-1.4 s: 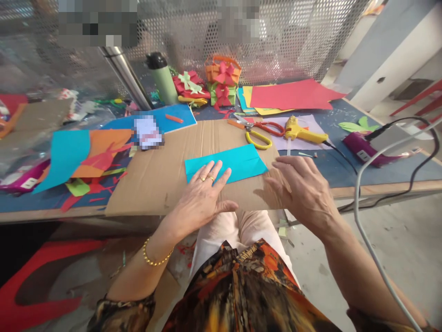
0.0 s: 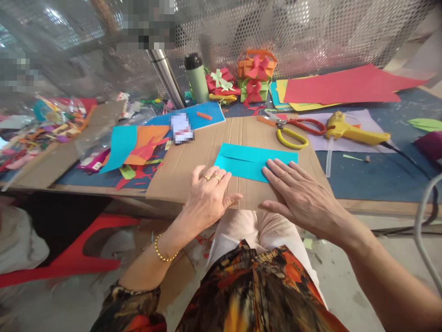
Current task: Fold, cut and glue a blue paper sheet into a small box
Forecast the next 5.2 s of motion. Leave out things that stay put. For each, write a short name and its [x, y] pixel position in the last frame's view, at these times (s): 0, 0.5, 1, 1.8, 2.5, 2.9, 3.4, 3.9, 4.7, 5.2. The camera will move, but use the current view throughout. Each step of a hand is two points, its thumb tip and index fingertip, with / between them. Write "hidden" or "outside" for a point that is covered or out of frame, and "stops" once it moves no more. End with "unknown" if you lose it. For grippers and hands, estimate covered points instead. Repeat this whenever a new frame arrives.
left hand: [244, 194]/[233, 176] [215, 182]/[207, 169] [260, 205]/[245, 180] [216, 176]/[212, 167] [242, 163]/[249, 150] stops
right hand: [261, 206]/[262, 170] [261, 205]/[261, 170] [261, 204]/[262, 170] [262, 204]/[262, 169] [272, 186]/[262, 162] [248, 184]/[243, 186] [266, 186]/[256, 186] [308, 191]/[289, 192] [294, 181]/[313, 188] [265, 173]/[282, 182]

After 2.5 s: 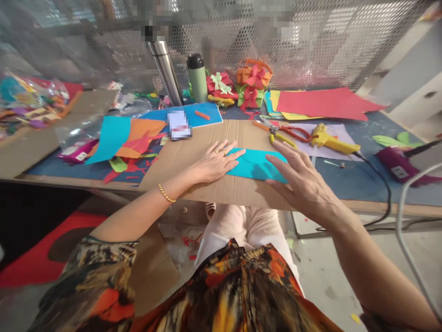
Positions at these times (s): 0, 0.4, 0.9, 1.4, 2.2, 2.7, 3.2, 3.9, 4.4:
left hand: [239, 161]/[245, 150] [240, 161]/[245, 150] [240, 160]/[245, 150] [237, 161]/[243, 150] [236, 161]/[243, 150] [237, 161]/[242, 149] [238, 164]/[226, 170] [230, 173]/[220, 172] [216, 172]/[205, 170]
right hand: [267, 183]/[260, 160] [245, 181]/[239, 183] [261, 183]/[251, 183] [297, 189]/[281, 190] [285, 181]/[301, 187] [260, 172]/[275, 181] [257, 176]/[273, 183] [259, 173]/[269, 180] [258, 174]/[270, 178]

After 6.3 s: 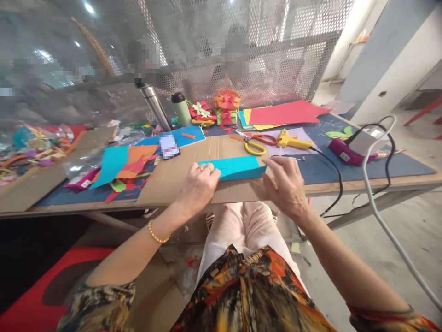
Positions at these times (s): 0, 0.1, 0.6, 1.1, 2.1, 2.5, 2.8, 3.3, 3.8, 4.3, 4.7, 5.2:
turquoise blue paper sheet: [231, 169] [230, 172] [250, 185] [248, 184] [230, 180] [227, 170] [231, 158] [230, 161] [232, 164] [229, 158] [230, 167] [229, 167]
left hand: [216, 176]/[216, 180] [223, 184]/[222, 189] [237, 190]/[233, 169] [217, 178]/[227, 168] [208, 214]/[213, 182] [207, 189]/[214, 181] [208, 163]/[196, 173] [209, 165]/[203, 160] [210, 168]/[214, 159] [211, 164]/[209, 151] [204, 171]/[211, 159] [200, 170]/[210, 168]
right hand: [265, 172]/[258, 162] [256, 181]/[245, 170] [269, 190]/[258, 189] [269, 190]/[258, 189] [262, 183]/[249, 171] [258, 177]/[252, 178] [253, 162]/[273, 175] [255, 164]/[258, 153] [256, 164]/[253, 163] [257, 163]/[258, 148] [260, 168]/[250, 167] [259, 168]/[249, 168]

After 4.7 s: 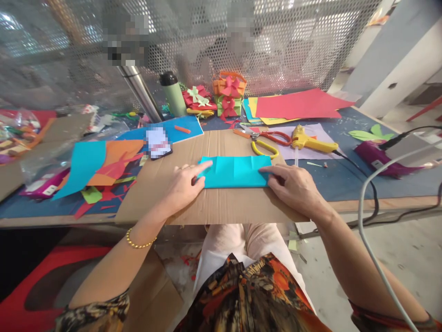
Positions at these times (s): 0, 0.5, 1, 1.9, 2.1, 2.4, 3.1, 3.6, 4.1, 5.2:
turquoise blue paper sheet: [234, 172] [232, 173] [230, 175] [230, 177] [230, 177] [229, 178] [229, 175] [229, 174] [227, 175] [225, 173]
left hand: [201, 176]/[210, 161] [197, 176]/[209, 173] [195, 180]/[208, 175] [191, 186]/[200, 185] [194, 185]/[201, 185] [205, 197]/[202, 192] [191, 177]/[196, 186] [195, 187]/[201, 183] [196, 187]/[197, 194] [207, 193]/[208, 179]
right hand: [271, 176]/[258, 172] [271, 177]/[257, 174] [264, 176]/[254, 172] [261, 176]/[254, 173] [261, 177]/[254, 173] [262, 177]/[255, 173] [260, 177]/[255, 174] [259, 179]/[255, 174] [252, 184]/[254, 173] [251, 186]/[246, 172]

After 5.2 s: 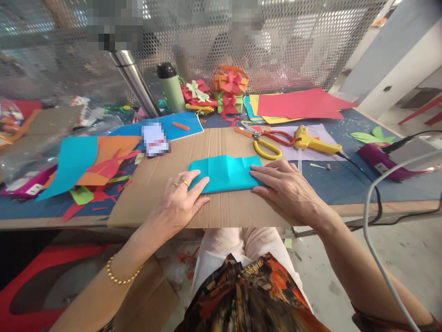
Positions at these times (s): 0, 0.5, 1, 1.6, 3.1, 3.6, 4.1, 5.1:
left hand: [207, 195]/[208, 180] [236, 217]/[238, 184] [235, 214]/[238, 185] [235, 213]/[238, 185] [197, 205]/[203, 199] [193, 206]/[200, 212] [202, 202]/[196, 191] [223, 218]/[219, 189]

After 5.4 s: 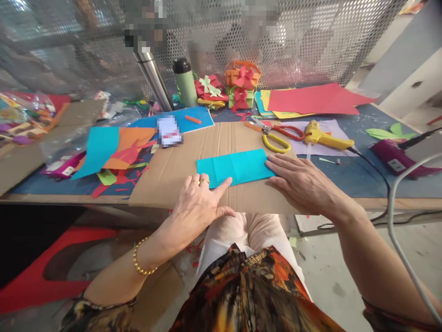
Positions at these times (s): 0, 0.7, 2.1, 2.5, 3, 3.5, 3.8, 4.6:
left hand: [232, 212]/[225, 178] [226, 214]/[224, 178] [216, 218]/[219, 177] [221, 180]/[214, 182] [213, 183]/[201, 183] [194, 181]/[184, 183] [188, 183]/[178, 183] [221, 178]/[218, 179]
right hand: [268, 179]/[262, 162] [231, 212]/[231, 184] [238, 204]/[237, 193] [241, 203]/[236, 192] [242, 202]/[236, 192] [243, 202]/[237, 192] [242, 202]/[237, 193] [255, 178]/[251, 184]

